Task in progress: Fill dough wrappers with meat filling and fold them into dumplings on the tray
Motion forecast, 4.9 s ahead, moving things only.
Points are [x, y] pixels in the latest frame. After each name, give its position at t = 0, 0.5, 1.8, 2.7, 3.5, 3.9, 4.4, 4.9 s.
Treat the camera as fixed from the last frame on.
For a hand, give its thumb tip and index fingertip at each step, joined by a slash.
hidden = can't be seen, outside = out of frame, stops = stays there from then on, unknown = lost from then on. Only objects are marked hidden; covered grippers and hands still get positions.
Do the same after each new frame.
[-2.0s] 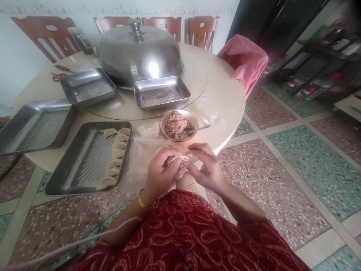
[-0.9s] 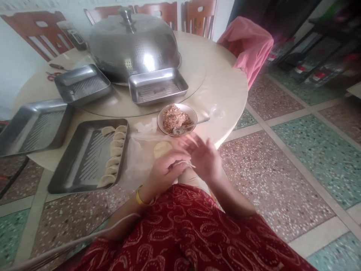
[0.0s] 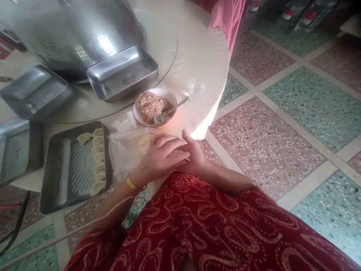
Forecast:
folded dumpling: [180, 158] [189, 160] hidden hidden [179, 159] stops
left hand: [186, 159]/[187, 154] [191, 166]/[192, 155] [184, 160]/[186, 159] [177, 160]/[179, 155] [172, 158]/[172, 158] [173, 160]/[174, 159] [173, 160]/[172, 154] [171, 160]/[168, 160]
right hand: [183, 127]/[162, 139] [185, 128]/[165, 141] [185, 132]/[165, 133] [185, 132]/[164, 134] [186, 133]/[167, 131] [184, 133]/[166, 132] [184, 134]/[166, 132] [186, 132]/[168, 129]

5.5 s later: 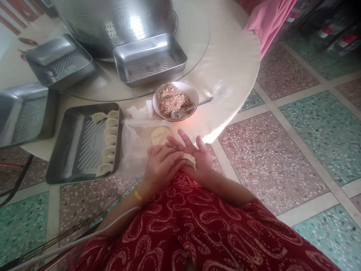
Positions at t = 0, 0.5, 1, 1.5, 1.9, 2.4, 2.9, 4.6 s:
left hand: [182, 159]/[182, 155] [181, 163]/[182, 159] [183, 167]/[189, 162] [188, 170]/[190, 170] [192, 172]/[191, 172] unknown
right hand: [197, 134]/[178, 130] [189, 137]/[171, 136] [183, 141]/[170, 142] [183, 142]/[172, 147] [182, 142]/[174, 149] unknown

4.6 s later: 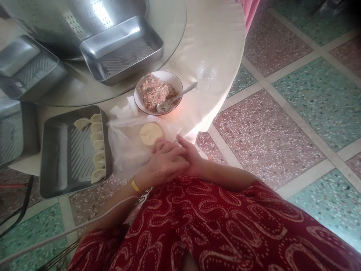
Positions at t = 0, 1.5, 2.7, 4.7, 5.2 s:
folded dumpling: hidden [145, 163] [79, 133] [82, 132] [82, 132]
left hand: [187, 166]/[185, 165] [145, 167]/[146, 157] [86, 134]/[90, 131] [50, 157]/[66, 155] [147, 168]/[152, 164]
right hand: [174, 134]/[163, 144] [142, 136]/[128, 142] [194, 108]/[188, 101] [190, 113]/[186, 112] [177, 135]/[175, 132]

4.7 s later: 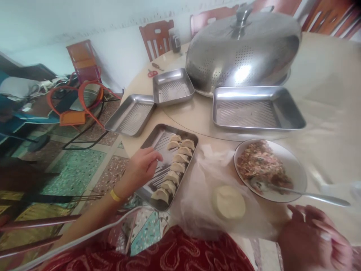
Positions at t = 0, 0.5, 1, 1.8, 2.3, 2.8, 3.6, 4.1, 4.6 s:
round dough wrapper: hidden hidden hidden [236, 199] [235, 196] [236, 196] [235, 187] [235, 186] [285, 257]
left hand: [154, 158]/[160, 163] [223, 255]/[225, 248] [235, 225]/[224, 221] [233, 206]/[231, 198] [236, 204]/[232, 201] [237, 203]/[229, 207] [229, 186]/[229, 188] [219, 175]/[253, 189] [243, 192]/[289, 196]
right hand: [315, 228]/[307, 221] [282, 247]/[280, 239] [274, 251]/[259, 239] [252, 222]/[245, 212] [241, 217]/[231, 206] [237, 214]/[228, 205] [238, 188]/[234, 186] [252, 201]/[247, 202] outside

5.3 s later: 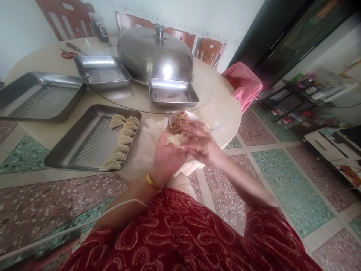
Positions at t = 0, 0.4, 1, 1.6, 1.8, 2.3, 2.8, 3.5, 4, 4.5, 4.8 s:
round dough wrapper: [177, 141] [181, 147] [182, 152] [177, 147] [176, 146] [177, 147] [177, 150] [179, 152] [178, 151] [179, 156] [183, 164]
round dough wrapper: hidden hidden hidden hidden hidden hidden hidden hidden hidden [198, 152] [192, 147]
left hand: [167, 132]/[188, 132] [167, 133]/[189, 130] [169, 134]/[188, 133] [162, 134]/[176, 132] [160, 134]/[175, 131] [158, 134]/[176, 129] [159, 134]/[176, 128] [165, 135]/[179, 129] [161, 134]/[178, 129] [164, 136]/[184, 133] [170, 142]/[191, 141]
right hand: [185, 147]/[181, 150] [183, 167]/[179, 158] [181, 171]/[177, 162] [178, 160]/[171, 155] [178, 163]/[172, 159] [180, 163]/[175, 161] [181, 167]/[175, 163] [177, 176]/[169, 163] [182, 173]/[176, 166] [193, 165]/[186, 159] [187, 155]/[186, 153]

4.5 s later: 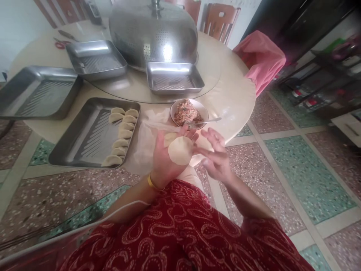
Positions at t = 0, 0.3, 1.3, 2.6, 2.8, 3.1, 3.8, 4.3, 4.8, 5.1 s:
round dough wrapper: [180, 151] [185, 158] [187, 157] [181, 149] stops
round dough wrapper: [203, 144] [196, 138] [171, 139] stops
metal spoon: [205, 122] [205, 122] [205, 122] [202, 118] [201, 119] [202, 118] [206, 113] [203, 120] [207, 115] [210, 115]
left hand: [163, 129]/[186, 124] [170, 135]/[194, 132] [179, 146]/[188, 139] [170, 138]/[182, 131] stops
right hand: [197, 160]/[188, 154] [189, 148]/[188, 146] [193, 141]/[190, 138] [210, 112]/[205, 117] [207, 116]/[202, 121] [206, 114]/[200, 119] [212, 110]/[207, 114] [206, 121]/[202, 125] [211, 112]/[207, 117] [213, 105]/[213, 113]

